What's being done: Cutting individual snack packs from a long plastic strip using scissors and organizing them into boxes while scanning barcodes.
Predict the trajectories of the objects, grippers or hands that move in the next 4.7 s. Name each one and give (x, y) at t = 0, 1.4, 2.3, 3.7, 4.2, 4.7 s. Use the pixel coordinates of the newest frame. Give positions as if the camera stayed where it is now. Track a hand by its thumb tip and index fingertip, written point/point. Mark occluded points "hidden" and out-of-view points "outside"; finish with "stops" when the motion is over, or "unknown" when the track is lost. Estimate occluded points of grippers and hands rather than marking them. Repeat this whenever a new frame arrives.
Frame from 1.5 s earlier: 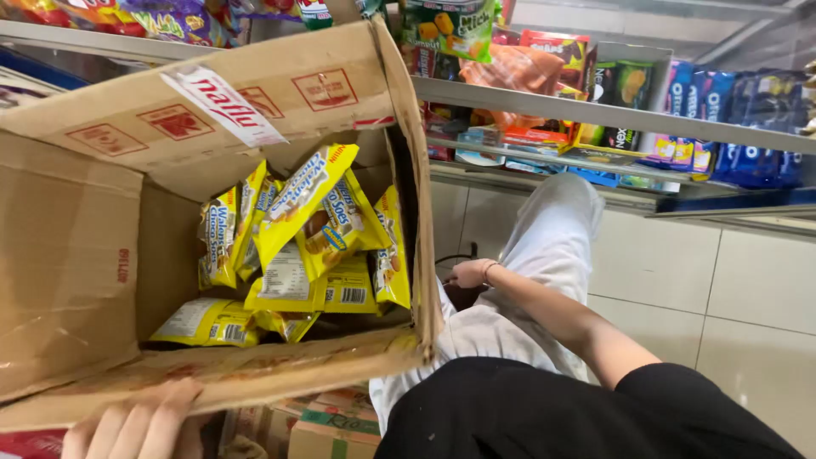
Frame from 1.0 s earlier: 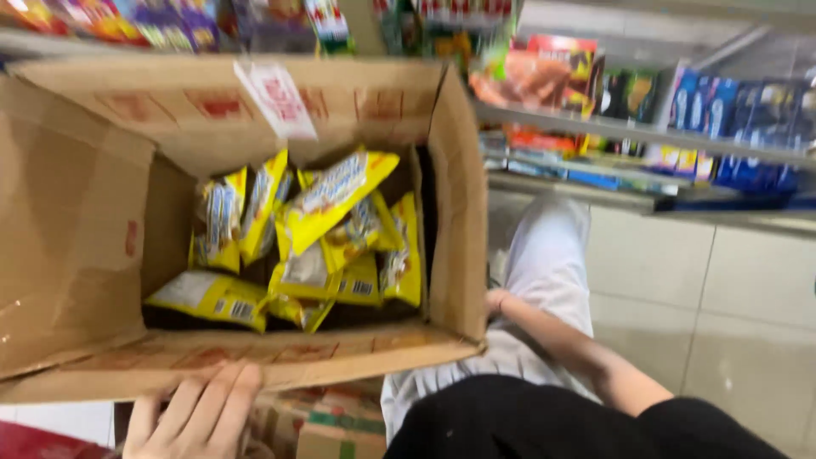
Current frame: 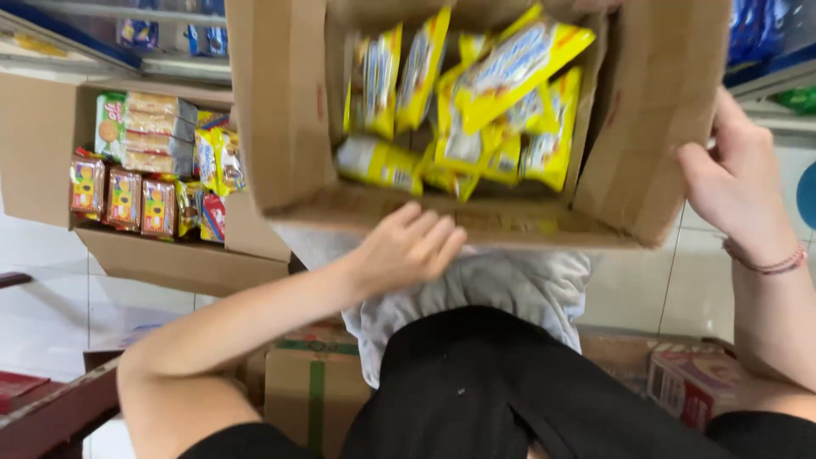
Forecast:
open cardboard box of yellow snack packs: (472, 108) (461, 133) (454, 135) (449, 126) stops
left hand: (446, 243)/(443, 240) (375, 184)/(352, 154) (321, 187)/(319, 174) unknown
right hand: (675, 149)/(666, 103) (597, 158)/(598, 115) (621, 192)/(631, 155) (616, 172)/(631, 148) (610, 167)/(622, 145) (531, 172)/(542, 153)

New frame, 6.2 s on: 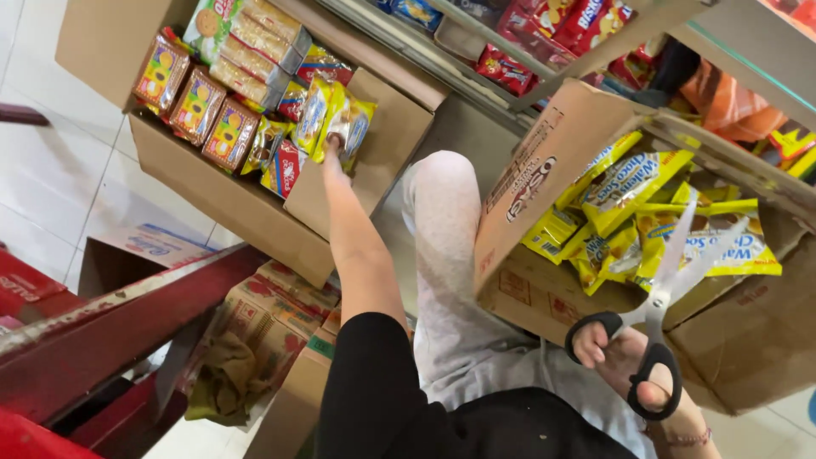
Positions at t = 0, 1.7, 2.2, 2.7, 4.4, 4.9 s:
black-handled scissors: (654, 310) outside outside outside hidden hidden
long strip of yellow snack packs: (334, 124) hidden hidden outside hidden hidden
right hand: (651, 397)/(601, 345) (771, 330)/(753, 301) outside outside unknown

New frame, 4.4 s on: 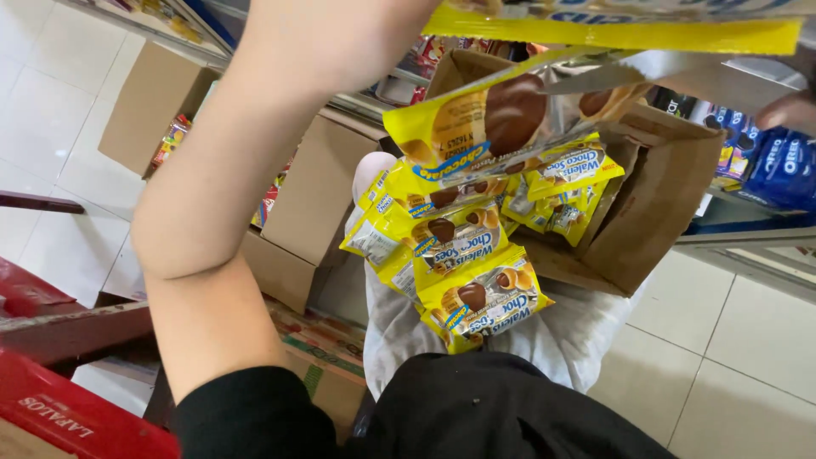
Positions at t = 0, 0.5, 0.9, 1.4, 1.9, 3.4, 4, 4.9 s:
black-handled scissors: hidden hidden hidden (757, 200) (693, 214) (686, 172) (681, 175) (687, 187)
long strip of yellow snack packs: hidden hidden (472, 241) (472, 241) (472, 241) (462, 191) (491, 194) (501, 197)

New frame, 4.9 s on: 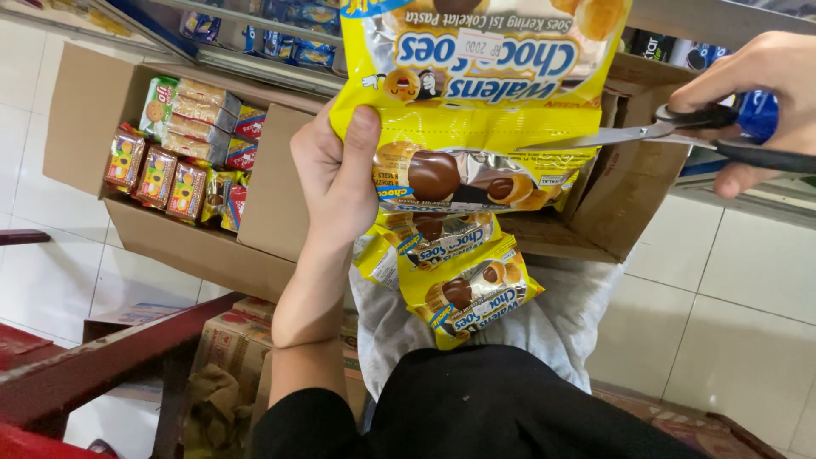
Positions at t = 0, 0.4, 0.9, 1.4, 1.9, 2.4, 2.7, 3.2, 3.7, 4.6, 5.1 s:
black-handled scissors: (669, 131) (664, 137) (662, 160) (661, 154) (629, 156) (635, 171) (621, 181) (610, 172) (611, 159) (622, 184) (613, 181)
long strip of yellow snack packs: (465, 179) (463, 185) (470, 202) (470, 211) (462, 223) (467, 231) (468, 244) (469, 250) (462, 253) stops
left hand: (366, 110)/(393, 96) (379, 115)/(411, 103) (415, 116)/(444, 106) (438, 135)/(434, 87) (437, 154)/(409, 127) (445, 152)/(401, 121) (467, 155)/(429, 129) (487, 165)/(435, 141) (492, 140)/(441, 113) (494, 130)/(443, 104) (513, 149)/(461, 120)
right hand: (732, 196)/(699, 140) (725, 191)/(690, 146) (699, 215)/(652, 157) (683, 208)/(661, 163) (666, 215)/(670, 173) (672, 234)/(647, 187) (651, 242)/(634, 197) (658, 232)/(649, 198) (648, 223)/(649, 176) (638, 231)/(643, 208) (641, 249)/(627, 196)

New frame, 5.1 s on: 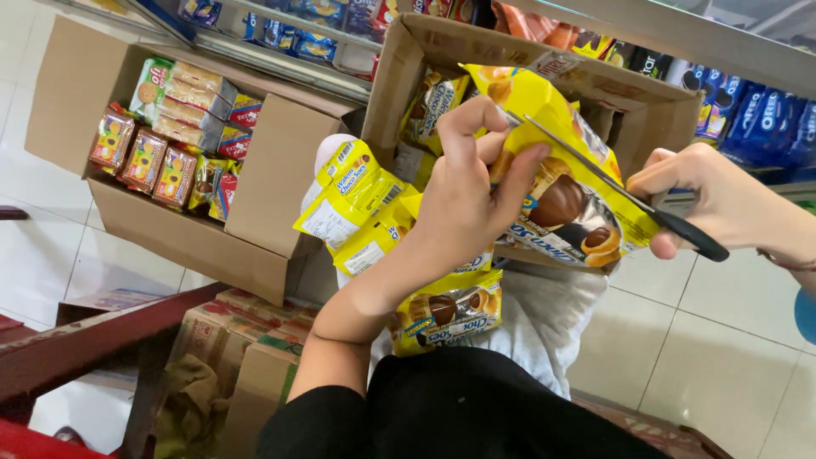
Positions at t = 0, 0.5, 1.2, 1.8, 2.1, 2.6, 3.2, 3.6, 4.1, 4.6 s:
black-handled scissors: (625, 191) (609, 184) (614, 167) (645, 104) (638, 94) (571, 167) (591, 175) (596, 190) (597, 206) (605, 200)
long strip of yellow snack packs: (474, 255) (475, 262) (438, 259) (465, 193) (470, 186) (421, 171) (426, 195) (436, 201) (455, 208) (446, 231)
single yellow snack pack: hidden (563, 108) hidden hidden hidden (534, 137) stops
left hand: (539, 150)/(493, 116) (549, 157)/(509, 111) (550, 146)/(504, 101) (444, 54)/(398, 54) (467, 131)/(440, 63) (346, 107)/(343, 99) (383, 108)/(383, 88) (399, 108)/(401, 89) (437, 114)/(435, 96) (452, 186)/(444, 143)
right hand: (650, 259)/(636, 207) (633, 259)/(615, 192) (623, 213)/(609, 204) (569, 146)/(558, 119) (563, 132)/(565, 105) (572, 218)/(570, 179) (632, 247)/(605, 181) (636, 252)/(613, 196) (632, 254)/(623, 231) (627, 250)/(629, 228)

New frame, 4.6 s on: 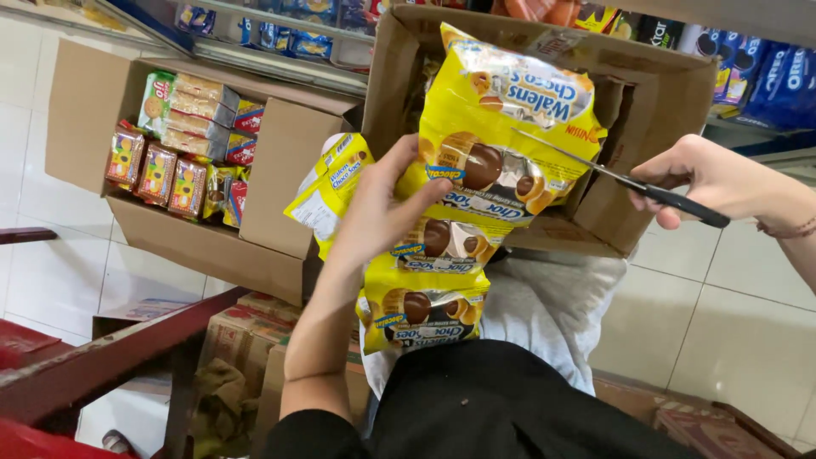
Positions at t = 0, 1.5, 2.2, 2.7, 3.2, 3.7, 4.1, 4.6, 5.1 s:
black-handled scissors: (618, 179) (597, 184) (601, 193) (582, 186) (574, 167) (572, 170) (565, 170) (571, 142) (596, 86)
long strip of yellow snack packs: (446, 229) (452, 250) (459, 253) (462, 256) (461, 251) (461, 252) (461, 252) (463, 252) (452, 190)
single yellow snack pack: hidden hidden hidden hidden hidden hidden (480, 132) (434, 122) hidden
left hand: (449, 183)/(437, 138) (472, 206)/(462, 163) (494, 206)/(481, 164) (505, 211)/(492, 172) (507, 200)/(496, 166) (510, 203)/(498, 174) (514, 202)/(503, 173) (517, 202)/(507, 162) (440, 88)/(437, 56)
right hand: (644, 230)/(646, 205) (630, 255)/(603, 195) (641, 236)/(590, 214) (628, 240)/(583, 206) (610, 229)/(583, 181) (623, 217)/(602, 198) (619, 214)/(584, 200) (613, 194)/(593, 188) (532, 140)/(526, 106)

